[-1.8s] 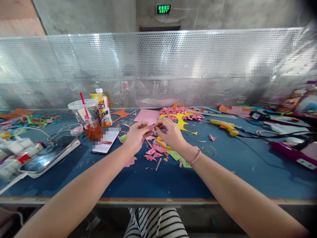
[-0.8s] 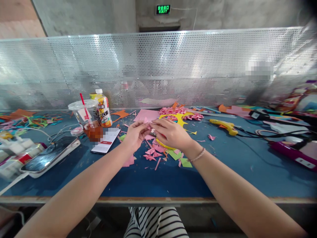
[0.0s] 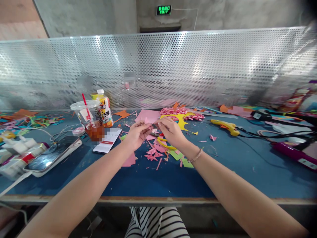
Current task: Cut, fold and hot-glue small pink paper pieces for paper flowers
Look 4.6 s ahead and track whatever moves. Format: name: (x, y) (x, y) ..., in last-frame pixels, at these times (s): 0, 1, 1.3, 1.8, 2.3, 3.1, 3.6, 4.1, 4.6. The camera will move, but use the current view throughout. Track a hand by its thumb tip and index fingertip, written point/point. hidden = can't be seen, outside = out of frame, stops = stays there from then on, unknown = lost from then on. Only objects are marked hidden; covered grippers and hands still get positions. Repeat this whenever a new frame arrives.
left hand: (151, 125)/(147, 124) (153, 129)/(150, 127) (154, 130)/(152, 129) (156, 128)/(155, 130) (151, 128)/(151, 127) (154, 130)/(151, 128) (153, 133)/(152, 129) stops
right hand: (159, 123)/(154, 126) (155, 128)/(157, 132) (158, 129)/(161, 135) (157, 127)/(161, 133) (156, 128)/(156, 132) (153, 132)/(156, 132) stops

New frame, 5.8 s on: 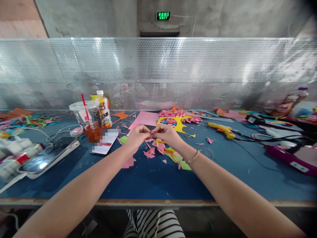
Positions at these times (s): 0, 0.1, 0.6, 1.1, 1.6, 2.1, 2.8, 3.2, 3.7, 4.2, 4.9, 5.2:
left hand: (151, 135)/(150, 133) (151, 135)/(150, 133) (150, 134)/(149, 132) (151, 133)/(152, 134) (153, 131)/(151, 129) (153, 132)/(153, 130) (153, 132)/(154, 131) (152, 132)/(153, 131) (151, 131)/(148, 126) (153, 131)/(150, 128) (153, 130)/(152, 130) (154, 131)/(153, 131)
right hand: (152, 135)/(153, 133) (153, 134)/(153, 132) (152, 134)/(153, 134) (152, 129)/(155, 132) (153, 128)/(155, 131) (153, 132)/(155, 131) (154, 133)/(156, 130) (152, 129)/(154, 134) (152, 132)/(155, 135) (152, 133)/(155, 135) stops

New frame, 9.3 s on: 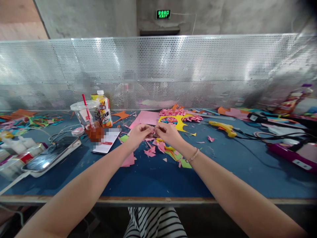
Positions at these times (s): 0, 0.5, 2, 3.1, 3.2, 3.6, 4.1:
left hand: (154, 128)/(153, 130) (154, 131)/(152, 132) (147, 123)/(148, 129) (151, 151)/(152, 150) (149, 150)/(152, 150) (148, 149)/(149, 150) (159, 148)/(162, 149)
right hand: (156, 130)/(158, 134) (156, 132)/(155, 135) (160, 122)/(163, 129) (164, 142)/(162, 143) (163, 138)/(161, 140) (161, 140)/(158, 142) (165, 131)/(161, 133)

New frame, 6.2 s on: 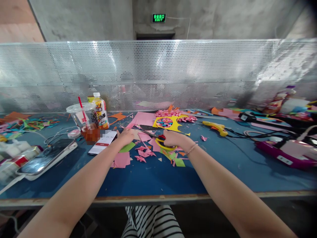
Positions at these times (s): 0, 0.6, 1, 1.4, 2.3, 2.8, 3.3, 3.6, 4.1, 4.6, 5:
scissors with yellow and red handles: (160, 140) (160, 122) (166, 133) (168, 136) stops
small pink paper square: hidden (138, 121) (129, 127) (131, 128) (145, 126) (145, 128) (145, 128) (149, 132) (148, 130) (148, 131) (146, 133)
right hand: (164, 143)/(165, 138) (160, 125)/(164, 125) (164, 134)/(168, 130) (152, 140)/(145, 136) (152, 128)/(153, 127) (151, 130)/(153, 124) (153, 131)/(150, 122) (153, 127)/(153, 120) (151, 126)/(151, 127) (152, 127)/(147, 126) (150, 131)/(143, 128)

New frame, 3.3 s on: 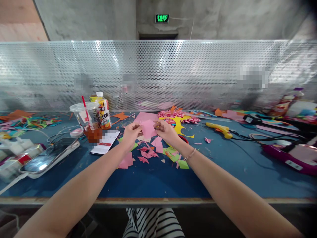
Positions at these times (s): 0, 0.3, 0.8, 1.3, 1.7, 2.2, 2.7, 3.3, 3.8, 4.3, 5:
left hand: (145, 126)/(143, 126) (149, 138)/(149, 133) (151, 131)/(149, 133) (147, 128)/(146, 128) (145, 127)/(145, 129) (145, 127)/(146, 127) (146, 125)/(147, 126) (146, 125)/(147, 126) (146, 125)/(147, 126) (147, 125)/(149, 127) (149, 128)/(149, 127)
right hand: (156, 131)/(153, 122) (156, 128)/(157, 120) (154, 127)/(154, 127) (155, 128)/(151, 126) (154, 131)/(146, 129) (154, 133)/(145, 131) (154, 134)/(144, 131) (154, 135)/(143, 133) (152, 137)/(143, 134) (148, 131)/(151, 136) (149, 131)/(153, 136)

